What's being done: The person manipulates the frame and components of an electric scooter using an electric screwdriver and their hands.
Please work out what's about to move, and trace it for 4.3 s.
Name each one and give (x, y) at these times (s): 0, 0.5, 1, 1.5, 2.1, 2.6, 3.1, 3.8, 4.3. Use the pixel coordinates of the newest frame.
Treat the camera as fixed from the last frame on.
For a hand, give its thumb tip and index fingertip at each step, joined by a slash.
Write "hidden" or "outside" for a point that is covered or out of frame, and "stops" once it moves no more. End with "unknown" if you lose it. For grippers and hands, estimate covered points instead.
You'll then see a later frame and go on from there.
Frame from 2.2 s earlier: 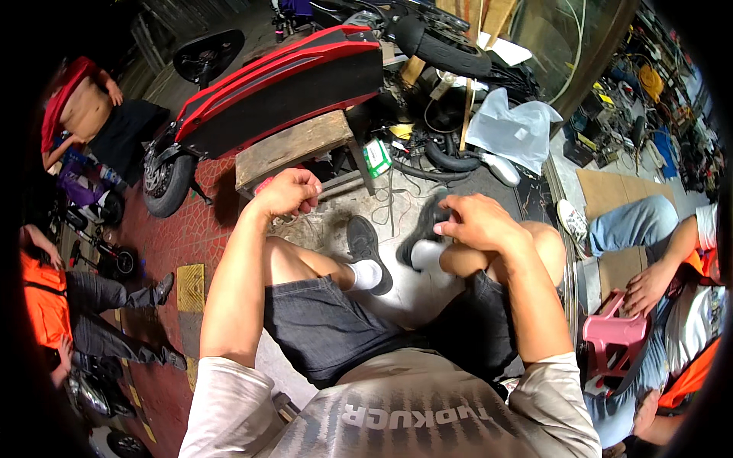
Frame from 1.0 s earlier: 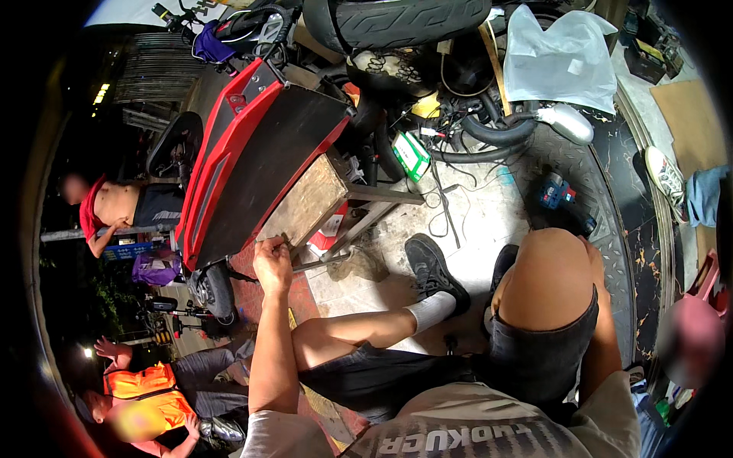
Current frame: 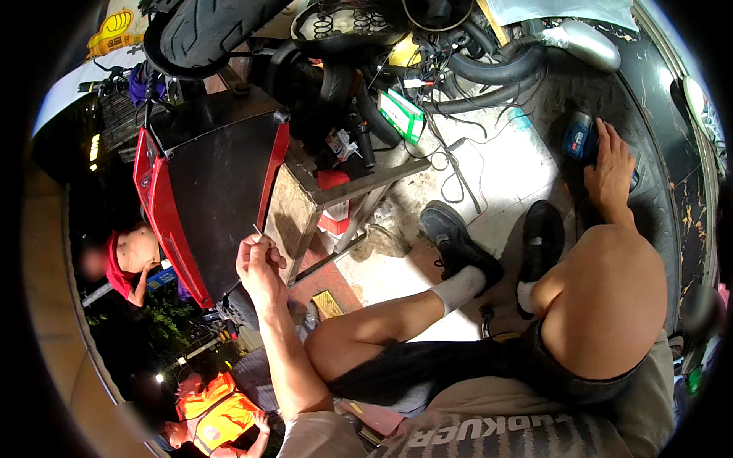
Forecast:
blue cordless electric screwdriver: (582, 140) (587, 136) hidden (415, 270) (426, 213) (397, 218) (402, 186) (393, 157) (391, 153)
thin metal screwdriver bit: (259, 232) (254, 234) (247, 238) (261, 254) (294, 185) (306, 171) (334, 142) (334, 124) (332, 123)
left hand: (259, 240)/(262, 239) (269, 219)/(273, 212) (243, 248)/(249, 237) (255, 258)/(259, 235) (287, 192)/(291, 189) (300, 172)/(300, 176) (332, 144)/(333, 147) (329, 124)/(332, 120) (320, 117)/(328, 113)

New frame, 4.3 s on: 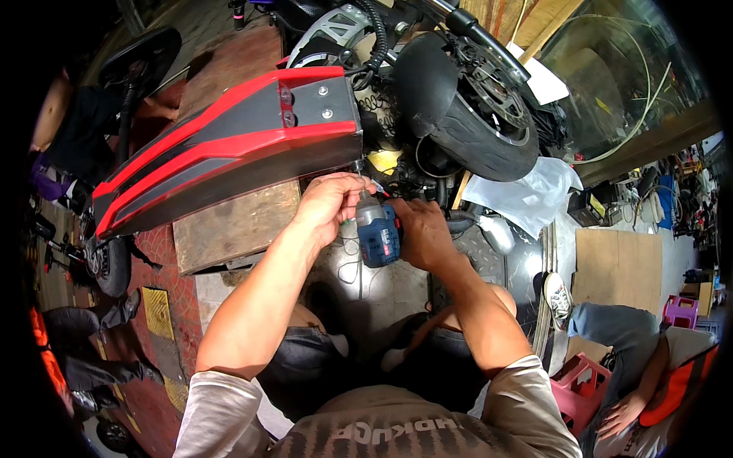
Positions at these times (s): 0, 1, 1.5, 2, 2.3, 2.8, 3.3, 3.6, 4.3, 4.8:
blue cordless electric screwdriver: (377, 234) (377, 235) (380, 234) (401, 230) (403, 236) (407, 250) (406, 257) (401, 261) (391, 315) (390, 280)
thin metal screwdriver bit: (363, 189) (359, 176) hidden hidden hidden hidden hidden hidden hidden (382, 230)
left hand: (360, 178)/(366, 180) (353, 171)/(368, 174) (358, 165)/(369, 168) (373, 160)/(380, 169) (376, 161)/(386, 169) (379, 177)/(385, 175) (372, 179)/(380, 177) (345, 185)/(351, 186) (222, 216)/(220, 214) (231, 224)/(226, 219)
right hand: (399, 232)/(392, 209) (402, 232)/(393, 200) (398, 231)/(392, 204) (405, 232)/(404, 205) (408, 238)/(406, 212) (415, 251)/(412, 226) (408, 251)/(407, 228) (400, 251)/(398, 228) (398, 301)/(396, 283) (407, 280)/(409, 258)

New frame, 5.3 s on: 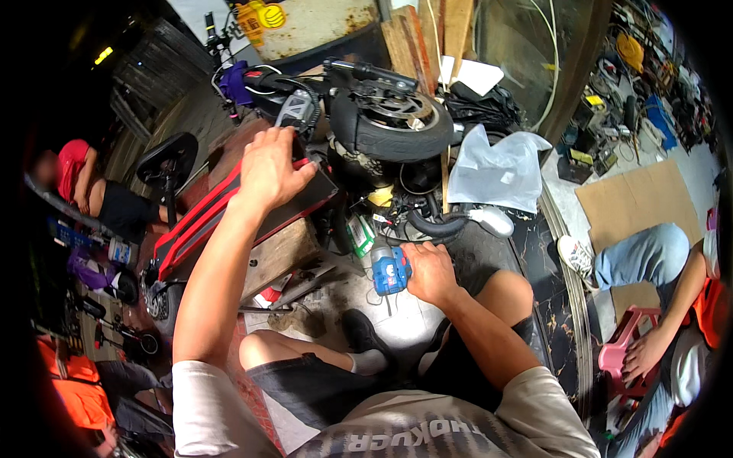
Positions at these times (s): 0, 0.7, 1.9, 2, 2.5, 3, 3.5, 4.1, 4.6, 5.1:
blue cordless electric screwdriver: (389, 269) (400, 268) (340, 227) (341, 226) (332, 226) (345, 233) (349, 226) (343, 228) (332, 232) (341, 227)
thin metal screwdriver bit: (378, 235) (388, 236) (319, 179) (320, 178) (318, 176) (325, 186) (327, 179) (320, 179) stops
left hand: (308, 164)/(288, 129) (309, 165)/(290, 130) (298, 139)/(287, 136) (298, 139)/(287, 136) (299, 140)/(286, 138) (299, 141)/(287, 137) (307, 150)/(290, 136) (304, 153)/(290, 138) (315, 149)/(288, 145) (302, 152)/(291, 145)
right hand: (416, 268)/(406, 250) (425, 270)/(422, 260) (352, 227)/(351, 201) (352, 228)/(351, 200) (343, 234)/(346, 201) (350, 239)/(352, 206) (353, 238)/(354, 204) (347, 241)/(348, 207) (340, 241)/(346, 206) (343, 243)/(348, 213)

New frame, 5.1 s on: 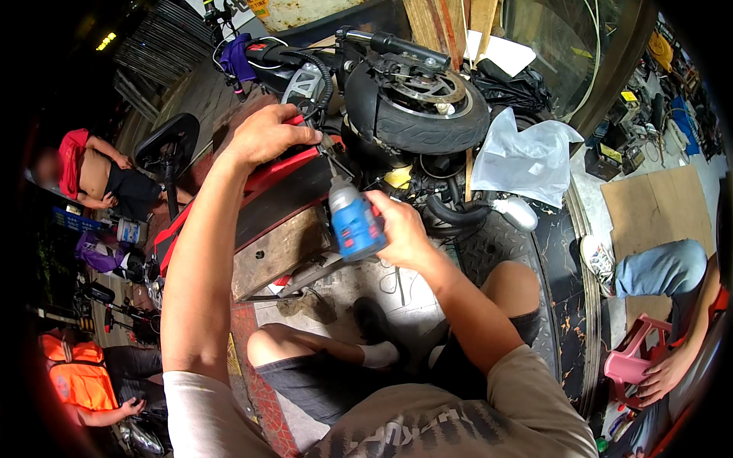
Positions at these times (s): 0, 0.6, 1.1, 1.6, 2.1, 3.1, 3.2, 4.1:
blue cordless electric screwdriver: (355, 221) (358, 224) (330, 226) (371, 220) (334, 226) (374, 209) (378, 204) (362, 216)
thin metal screwdriver bit: (331, 167) (343, 175) (337, 178) (354, 182) (349, 181) (333, 159) (334, 159) (342, 165)
right hand: (358, 239)/(363, 206) (346, 253)/(349, 217) (345, 242)/(352, 213) (358, 255)/(360, 222) (334, 246)/(352, 217) (362, 254)/(350, 212) (364, 249)/(344, 201) (362, 253)/(356, 216)

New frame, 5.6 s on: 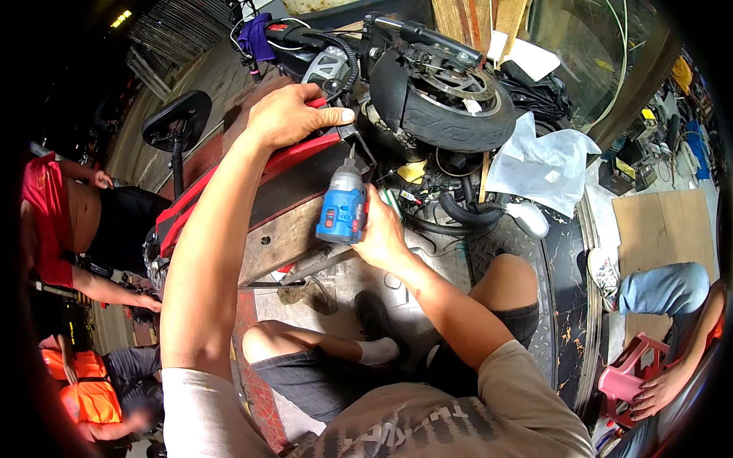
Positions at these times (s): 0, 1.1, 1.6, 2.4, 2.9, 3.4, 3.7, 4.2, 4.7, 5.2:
blue cordless electric screwdriver: (342, 208) (405, 263) (415, 295) stops
red and black electric scooter: (273, 183) (278, 182) (278, 185) (253, 194) (248, 194) (274, 181) (274, 183) (277, 176) (274, 171) (276, 165)
left hand: (352, 119)/(317, 105) (338, 100)/(323, 100) (321, 97)/(318, 98) (330, 100)/(329, 94) (330, 103)/(329, 95) (327, 88)/(322, 96) (325, 90)/(317, 93) (333, 93)/(332, 97) (336, 96)/(339, 96) (334, 97)/(347, 100)
right hand: (342, 228)/(354, 191) (419, 274)/(422, 259) (420, 295)/(429, 275) (374, 141)/(388, 140) (377, 146)/(395, 153) (382, 145)/(396, 151) (383, 146)/(394, 152) (381, 151)/(386, 145) (398, 190)/(396, 180) (380, 186)/(381, 168)

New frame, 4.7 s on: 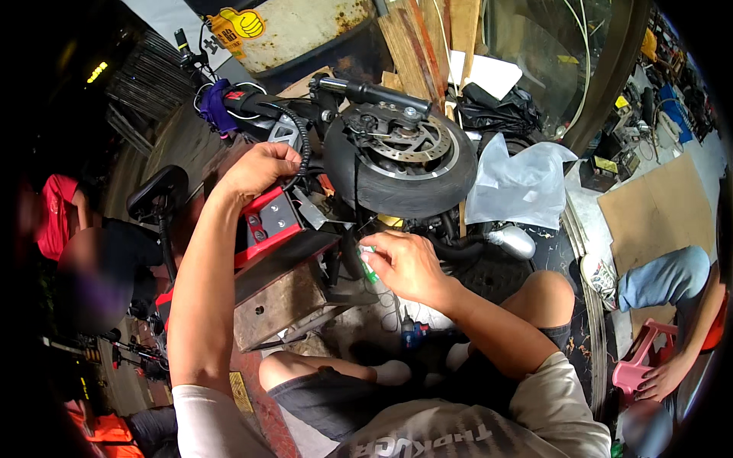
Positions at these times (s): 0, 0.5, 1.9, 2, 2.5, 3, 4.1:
red and black electric scooter: (252, 254) (252, 249) (240, 258) (233, 268) (238, 261) (239, 260) (243, 257)
left hand: (296, 169)/(299, 170) (294, 171)/(307, 172) (279, 184)/(297, 169) (292, 177)/(310, 163) (321, 154)/(334, 144) (327, 154)/(336, 150) (342, 162)/(349, 162)
right hand: (369, 256)/(367, 245) (352, 256)/(351, 236) (364, 266)/(358, 252) (371, 261)/(365, 249) (370, 261)/(368, 253) (368, 264)/(364, 258) (382, 261)/(371, 249)

